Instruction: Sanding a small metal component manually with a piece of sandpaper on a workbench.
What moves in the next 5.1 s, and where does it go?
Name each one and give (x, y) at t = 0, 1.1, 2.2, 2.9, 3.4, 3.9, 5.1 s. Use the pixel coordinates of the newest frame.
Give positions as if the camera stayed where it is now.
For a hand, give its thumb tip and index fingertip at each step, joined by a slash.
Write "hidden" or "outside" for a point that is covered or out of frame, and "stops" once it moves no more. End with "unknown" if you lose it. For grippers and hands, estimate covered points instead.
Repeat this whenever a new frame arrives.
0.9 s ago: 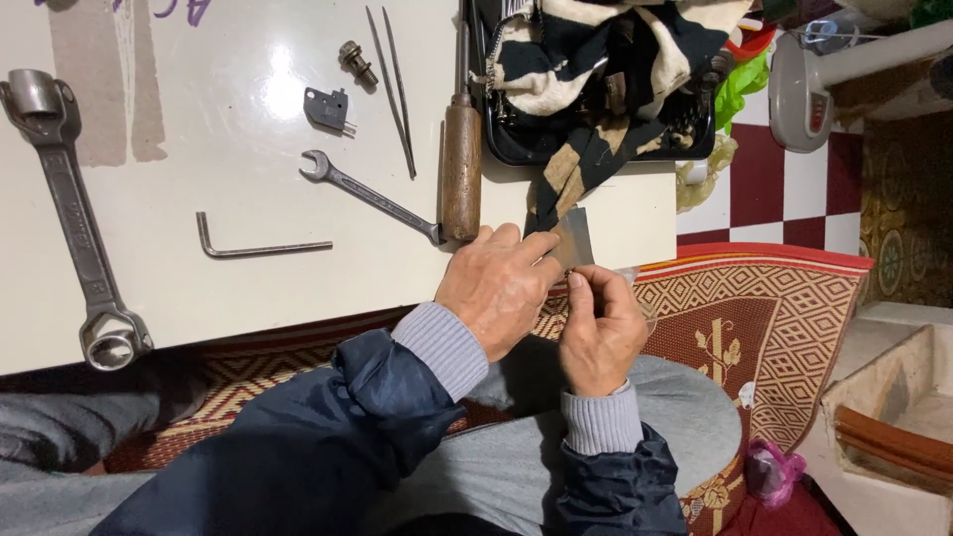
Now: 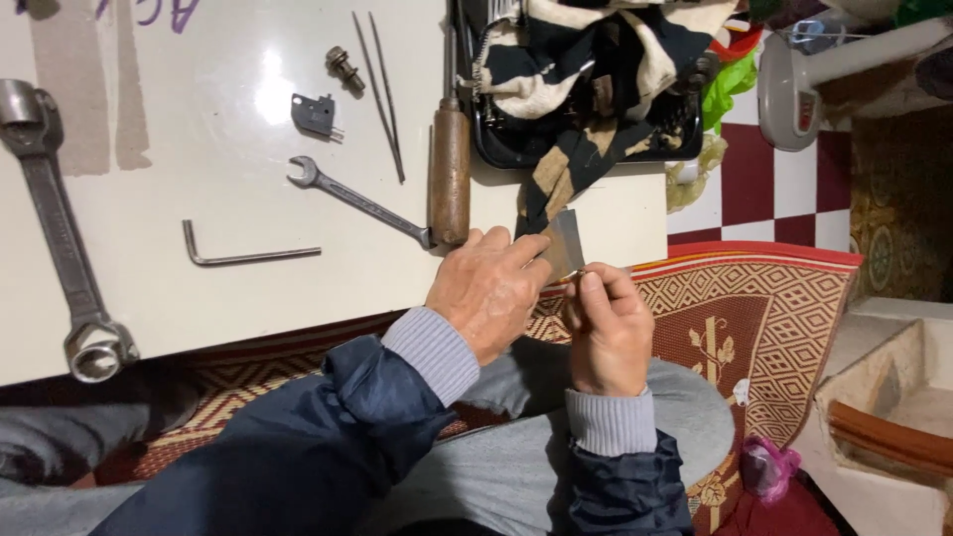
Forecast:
small metal component: (578, 274) (586, 277) (561, 273) hidden hidden hidden (598, 286)
right hand: (591, 275)/(587, 272) (599, 276)/(586, 278) (566, 276)/(563, 272) stops

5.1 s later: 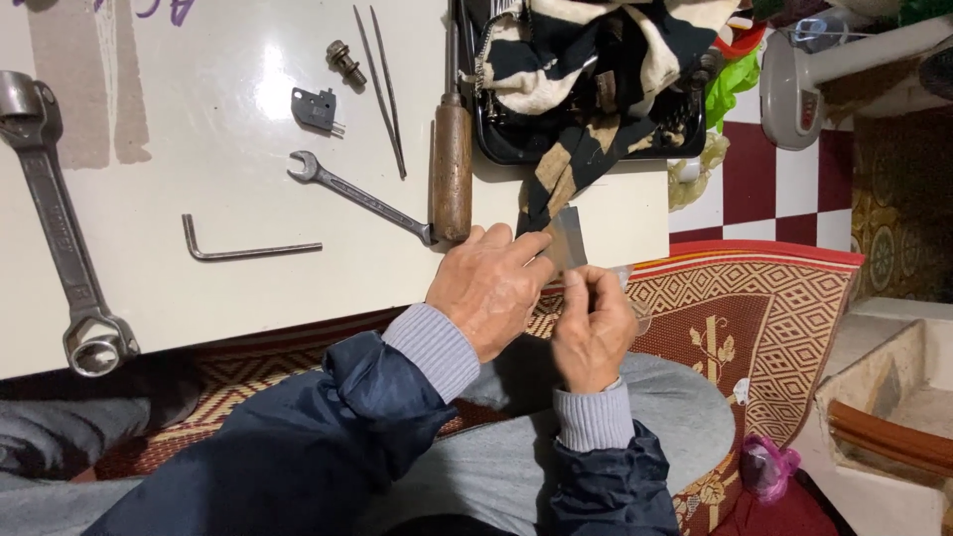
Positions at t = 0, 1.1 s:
right hand: (573, 273)/(568, 278) (624, 276)/(608, 285)

